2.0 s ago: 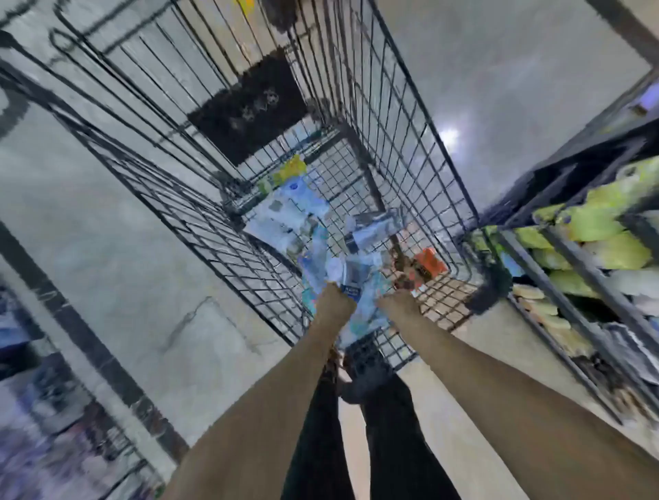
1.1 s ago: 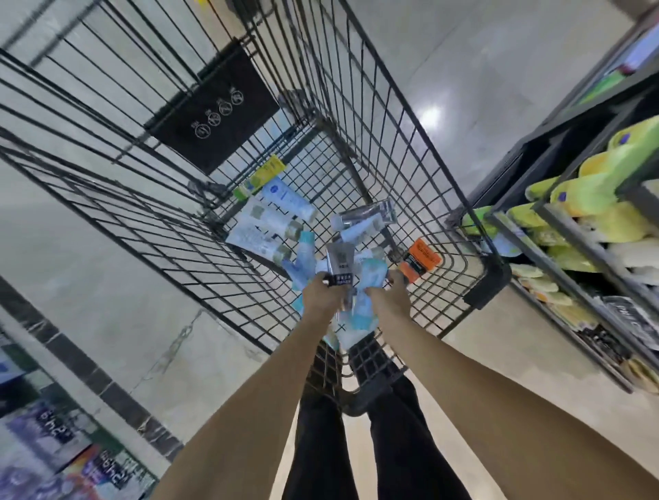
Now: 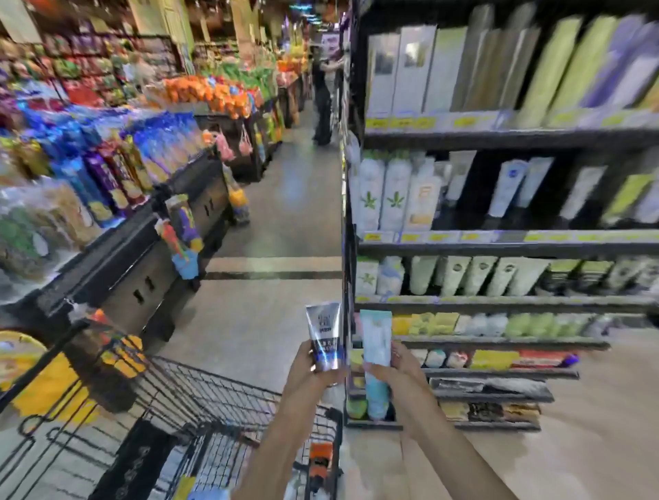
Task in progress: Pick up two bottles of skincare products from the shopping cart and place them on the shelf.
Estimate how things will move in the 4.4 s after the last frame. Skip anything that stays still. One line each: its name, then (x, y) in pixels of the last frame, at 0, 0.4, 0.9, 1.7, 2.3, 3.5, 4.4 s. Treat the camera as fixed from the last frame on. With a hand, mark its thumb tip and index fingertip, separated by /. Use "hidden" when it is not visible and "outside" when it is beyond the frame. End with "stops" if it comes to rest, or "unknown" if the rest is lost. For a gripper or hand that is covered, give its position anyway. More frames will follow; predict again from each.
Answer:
silver men's face wash tube: (326, 340) (458, 309) (570, 286) (502, 202) (468, 188) (448, 190) (461, 191)
teal skincare tube: (377, 361) (529, 332) outside (594, 226) (572, 202) (564, 198) (606, 202)
left hand: (349, 379)/(333, 350) (478, 351)/(456, 307) (600, 325)/(561, 285) (521, 227)/(498, 207) (481, 208)/(465, 193) (456, 210)/(436, 200) (533, 245)/(521, 237)
right hand: (360, 369)/(372, 345) (500, 340)/(518, 316) (625, 330)/(634, 303) (575, 236)/(579, 219) (557, 214)/(556, 197) (550, 208)/(550, 194) (594, 208)/(599, 196)

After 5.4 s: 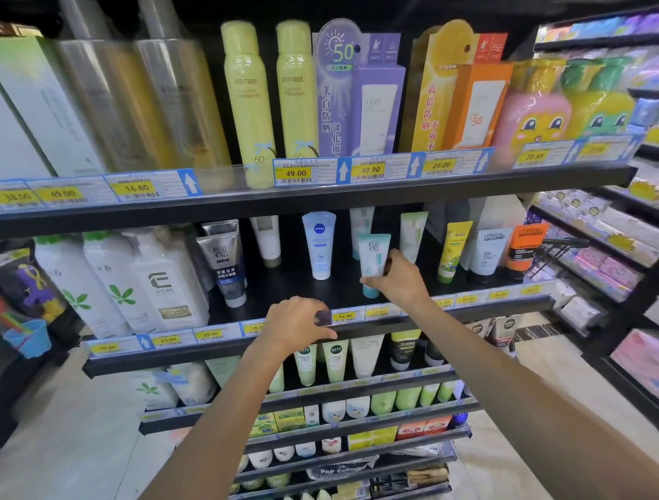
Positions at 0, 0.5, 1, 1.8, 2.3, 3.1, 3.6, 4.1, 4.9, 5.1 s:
teal skincare tube: (373, 264) (370, 249) stops
left hand: (338, 331)/(325, 316) (338, 328)/(326, 303) (338, 328)/(327, 305) (306, 328)/(286, 302) outside outside outside outside outside outside
right hand: (364, 280)/(380, 263) (361, 270)/(376, 258) (359, 266)/(373, 257) (339, 304)/(349, 276) outside/(147, 434) outside outside outside outside outside

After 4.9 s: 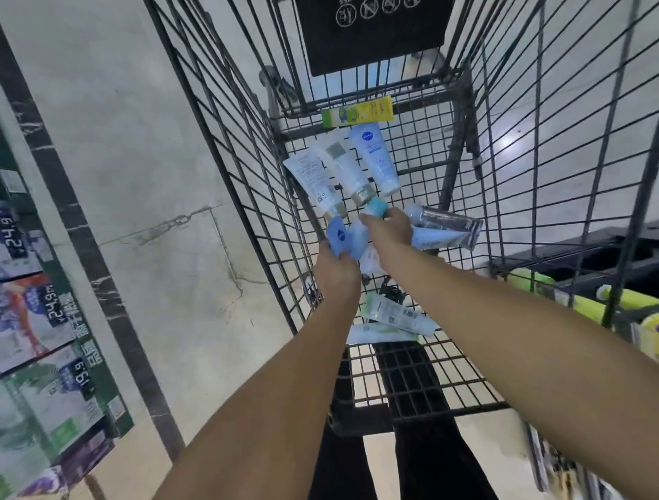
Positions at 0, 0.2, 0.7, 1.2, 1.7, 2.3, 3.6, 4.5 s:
blue Nivea tube: (339, 241) (347, 246) (401, 236) hidden hidden hidden hidden hidden
teal skincare tube: (362, 229) (391, 231) (575, 297) hidden hidden hidden hidden hidden
left hand: (341, 255)/(340, 249) (345, 248)/(345, 240) (393, 215)/(393, 212) unknown
right hand: (360, 214)/(375, 216) (383, 203)/(397, 199) (531, 307)/(551, 238) unknown

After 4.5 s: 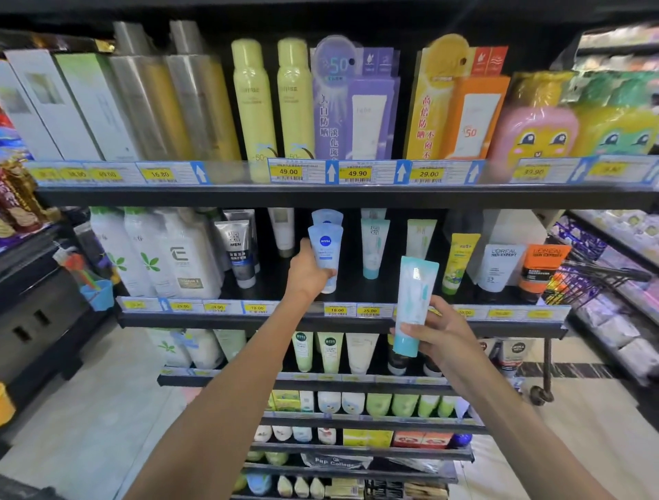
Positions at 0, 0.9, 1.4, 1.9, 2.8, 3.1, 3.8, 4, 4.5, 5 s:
teal skincare tube: (414, 305) (395, 259) (371, 266) (374, 265) stops
left hand: (334, 273)/(317, 253) (323, 325)/(319, 307) (317, 320)/(315, 306) (318, 320)/(316, 305) (318, 321)/(317, 301) (293, 318)/(278, 287) outside outside outside outside
right hand: (400, 328)/(406, 298) (380, 283)/(394, 252) (366, 292)/(377, 265) (366, 289)/(377, 265) (377, 289)/(394, 279) (344, 310)/(354, 279) outside outside outside outside

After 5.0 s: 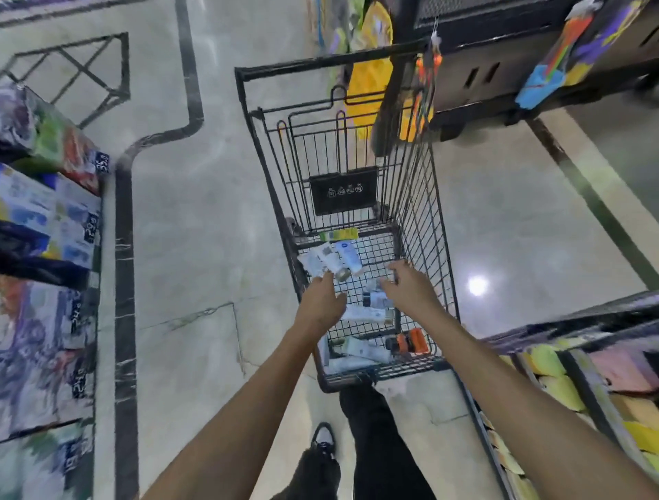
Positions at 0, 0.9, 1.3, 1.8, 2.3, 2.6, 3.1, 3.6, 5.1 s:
white tube with silver square: (332, 260) (329, 252) (336, 252) (360, 223) (435, 189) (558, 276) outside hidden outside
blue Nivea tube: (349, 256) (346, 249) (353, 254) (391, 227) (497, 211) outside hidden hidden hidden
left hand: (343, 294)/(333, 280) (343, 261)/(334, 266) (348, 266)/(335, 265) (366, 250)/(353, 240) (433, 238)/(422, 210) (547, 366)/(523, 287) outside unknown
right hand: (379, 280)/(388, 268) (349, 261)/(359, 260) (354, 266)/(361, 266) (381, 244)/(394, 238) (456, 242)/(476, 227) (611, 385)/(646, 364) outside unknown

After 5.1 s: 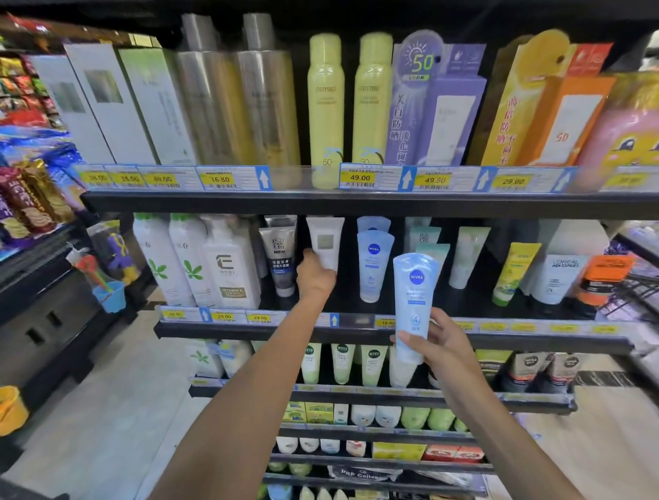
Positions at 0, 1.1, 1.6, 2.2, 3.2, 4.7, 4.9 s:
blue Nivea tube: (414, 305) (398, 268) (374, 276) (378, 278) (374, 270) hidden hidden
left hand: (330, 275)/(318, 259) (330, 333)/(317, 319) (329, 332)/(314, 323) (330, 330)/(316, 321) (329, 330)/(317, 321) outside outside
right hand: (398, 334)/(407, 310) (378, 297)/(392, 278) (360, 302)/(378, 287) (361, 304)/(383, 292) (360, 296)/(380, 285) outside/(141, 475) outside

